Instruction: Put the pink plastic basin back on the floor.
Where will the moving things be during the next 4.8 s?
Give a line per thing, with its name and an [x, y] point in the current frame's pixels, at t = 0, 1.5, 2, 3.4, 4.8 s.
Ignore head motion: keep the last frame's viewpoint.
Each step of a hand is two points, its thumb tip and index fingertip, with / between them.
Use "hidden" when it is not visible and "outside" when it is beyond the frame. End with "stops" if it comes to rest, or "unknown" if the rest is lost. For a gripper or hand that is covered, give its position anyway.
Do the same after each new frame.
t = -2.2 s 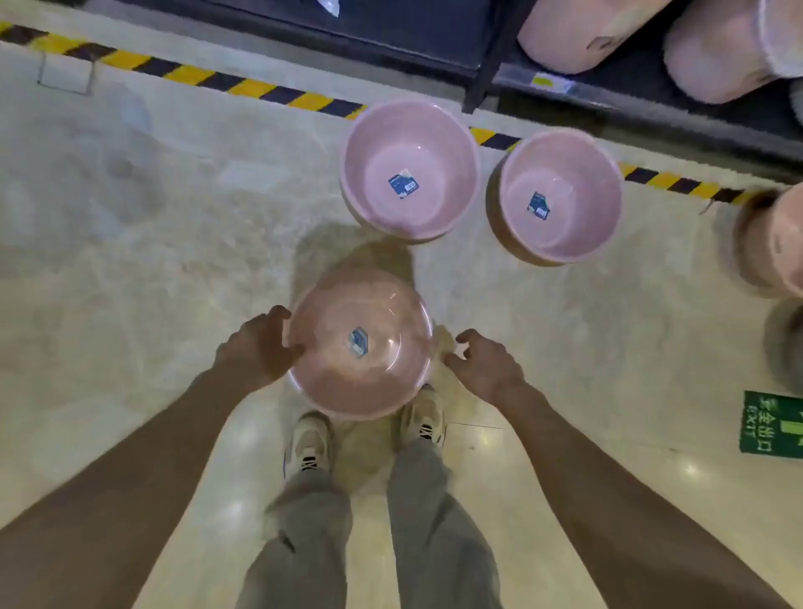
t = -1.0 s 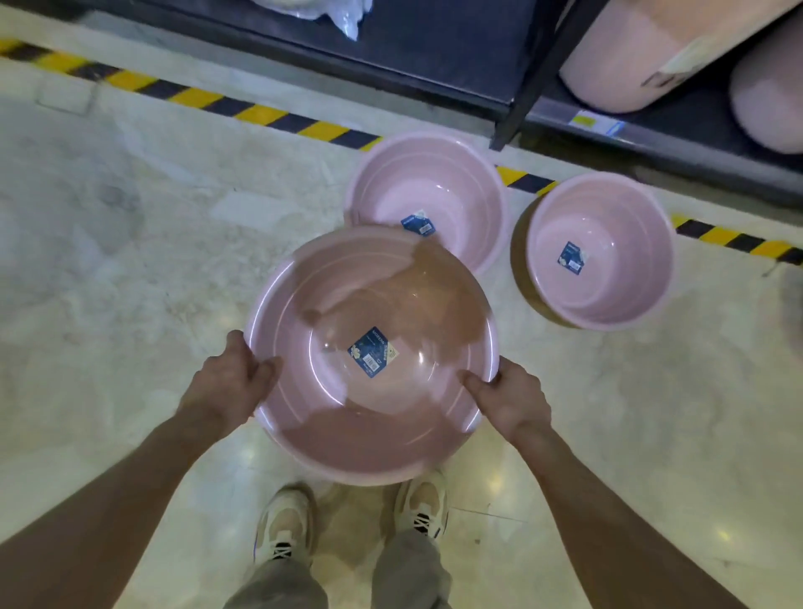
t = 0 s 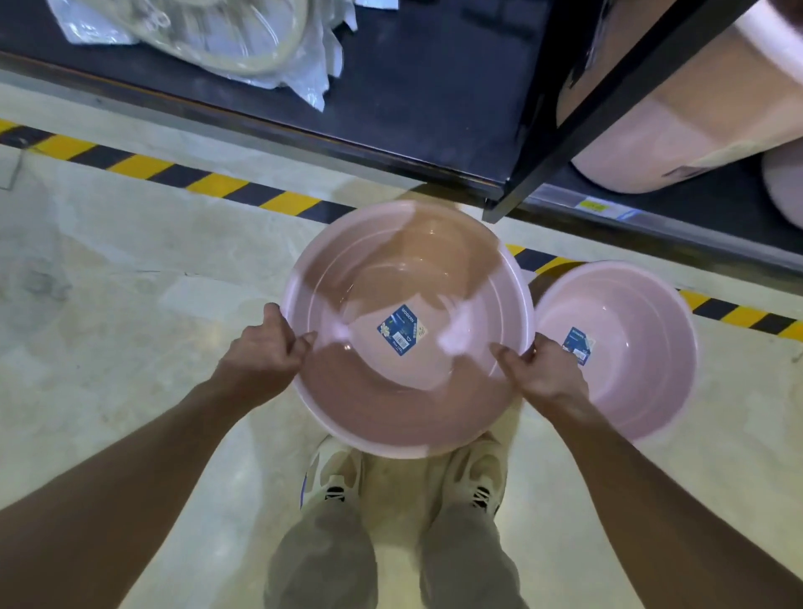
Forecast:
pink plastic basin: [408, 328] [622, 344] [601, 353] hidden hidden
left hand: [314, 332]/[284, 340] [561, 310]/[519, 296] [545, 325]/[526, 312] unknown
right hand: [496, 340]/[514, 354] [711, 406]/[732, 420] [677, 412]/[687, 423] unknown

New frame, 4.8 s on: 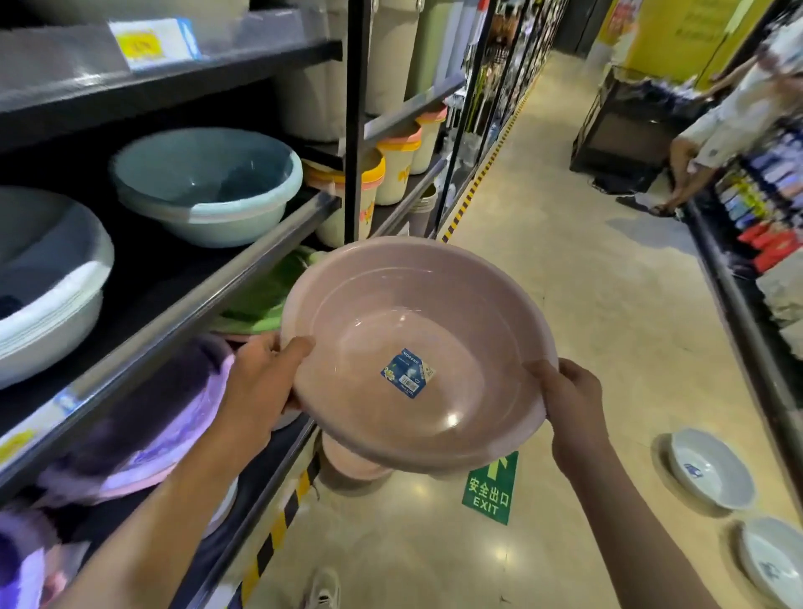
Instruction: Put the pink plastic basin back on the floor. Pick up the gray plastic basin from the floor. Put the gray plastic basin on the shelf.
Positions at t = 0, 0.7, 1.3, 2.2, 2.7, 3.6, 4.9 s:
pink plastic basin: [418, 354] [392, 309] [370, 394] [363, 432] stops
gray plastic basin: [454, 421] [454, 421] [454, 421] [454, 421] [454, 421] [449, 427] [426, 350]
left hand: [307, 337]/[306, 342] [337, 296]/[327, 309] [329, 402]/[320, 407] [329, 443]/[318, 448] [397, 405]/[395, 405] [420, 420]/[410, 418] [393, 354]/[394, 351]
right hand: [528, 365]/[527, 382] [455, 309]/[454, 315] [413, 400]/[417, 404] [398, 439]/[407, 441] [468, 415]/[479, 423] [482, 436]/[490, 444] [462, 350]/[464, 351]

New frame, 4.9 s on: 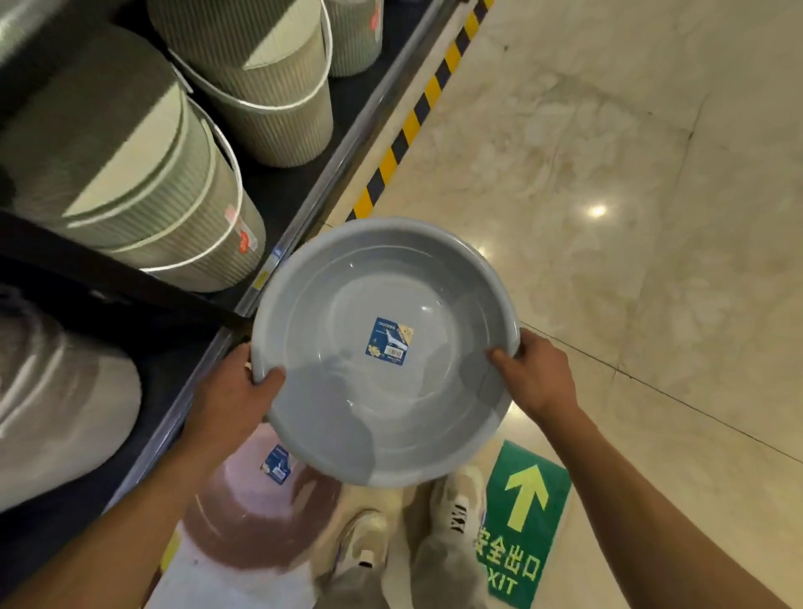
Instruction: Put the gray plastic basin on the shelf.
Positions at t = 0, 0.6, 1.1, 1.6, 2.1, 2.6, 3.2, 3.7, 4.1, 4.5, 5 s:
gray plastic basin: [385, 352] [366, 311] [368, 315] [402, 255] hidden hidden hidden hidden hidden hidden outside
left hand: [283, 371]/[281, 367] [298, 331]/[285, 336] [308, 337]/[295, 341] [321, 263]/[314, 262] unknown
right hand: [491, 348]/[498, 344] [435, 288]/[446, 290] [434, 301]/[443, 300] [485, 252]/[496, 253] unknown

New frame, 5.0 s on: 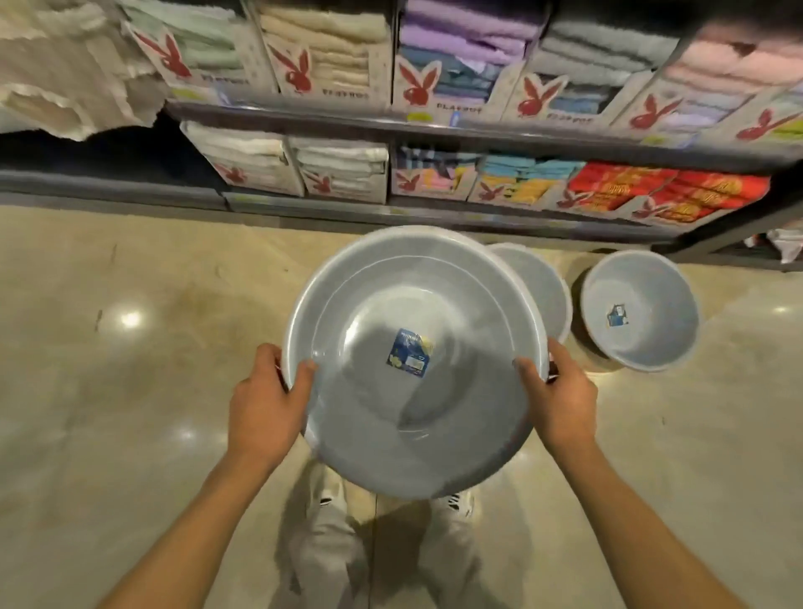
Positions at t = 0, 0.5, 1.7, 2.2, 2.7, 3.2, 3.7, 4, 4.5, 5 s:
gray plastic basin: [415, 362] [395, 383] [427, 354] [541, 319] [521, 308] [505, 308] [538, 298] [622, 296] [661, 308] [634, 312]
left hand: [309, 358]/[287, 371] [337, 384]/[322, 399] [355, 353]/[345, 358] [470, 309]/[452, 311] [471, 295]/[453, 296] [455, 304]/[444, 298] [491, 289]/[478, 283] [566, 271]/[556, 263] [610, 278]/[605, 265] [589, 285]/[585, 272]
right hand: [521, 357]/[527, 339] [459, 391]/[462, 376] [499, 366]/[503, 363] [614, 337]/[623, 343] [581, 330]/[585, 334] [559, 327]/[564, 328] [597, 327]/[602, 325] [689, 332]/[691, 329] [715, 348]/[718, 354] [683, 351]/[684, 358]

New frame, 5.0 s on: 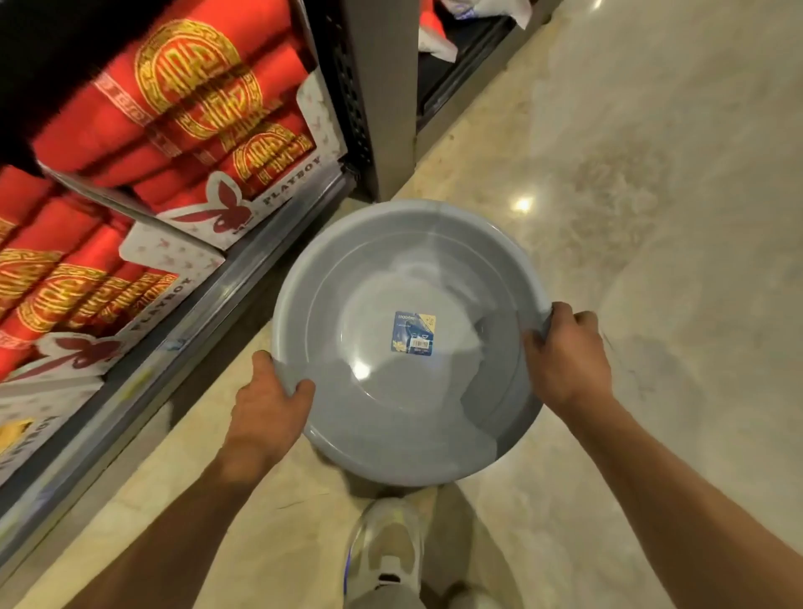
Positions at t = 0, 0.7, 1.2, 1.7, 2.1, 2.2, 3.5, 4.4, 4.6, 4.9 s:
gray plastic basin: [413, 342] [546, 285] hidden hidden hidden hidden hidden hidden hidden hidden
left hand: [312, 379]/[288, 362] [248, 259]/[211, 255] unknown
right hand: [533, 324]/[546, 320] outside unknown

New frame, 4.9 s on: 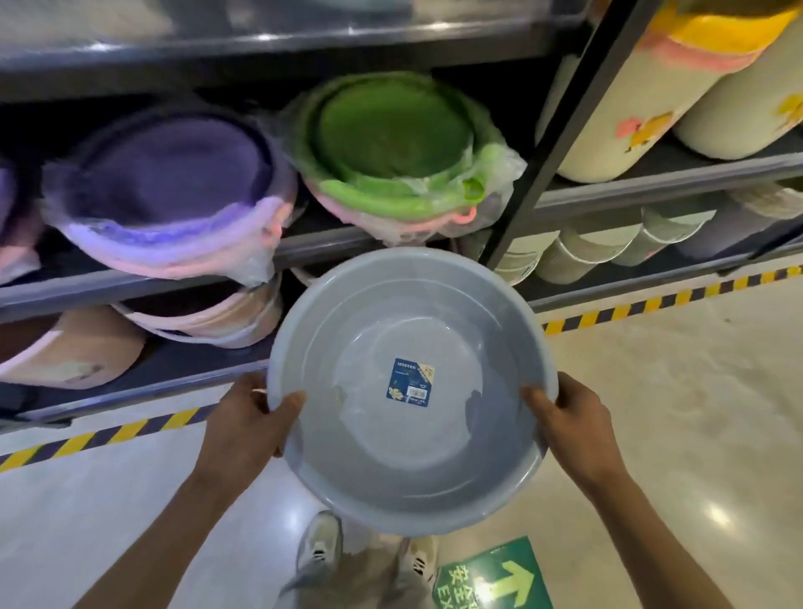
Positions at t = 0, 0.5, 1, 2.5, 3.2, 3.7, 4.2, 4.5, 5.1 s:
gray plastic basin: [413, 389] [402, 400] [401, 402] [392, 378] hidden hidden hidden hidden outside
left hand: [299, 390]/[281, 392] [338, 410]/[327, 404] [349, 408]/[338, 405] [316, 397]/[316, 394] unknown
right hand: [525, 386]/[522, 389] [464, 411]/[469, 421] [452, 412]/[454, 419] [465, 391]/[463, 381] unknown

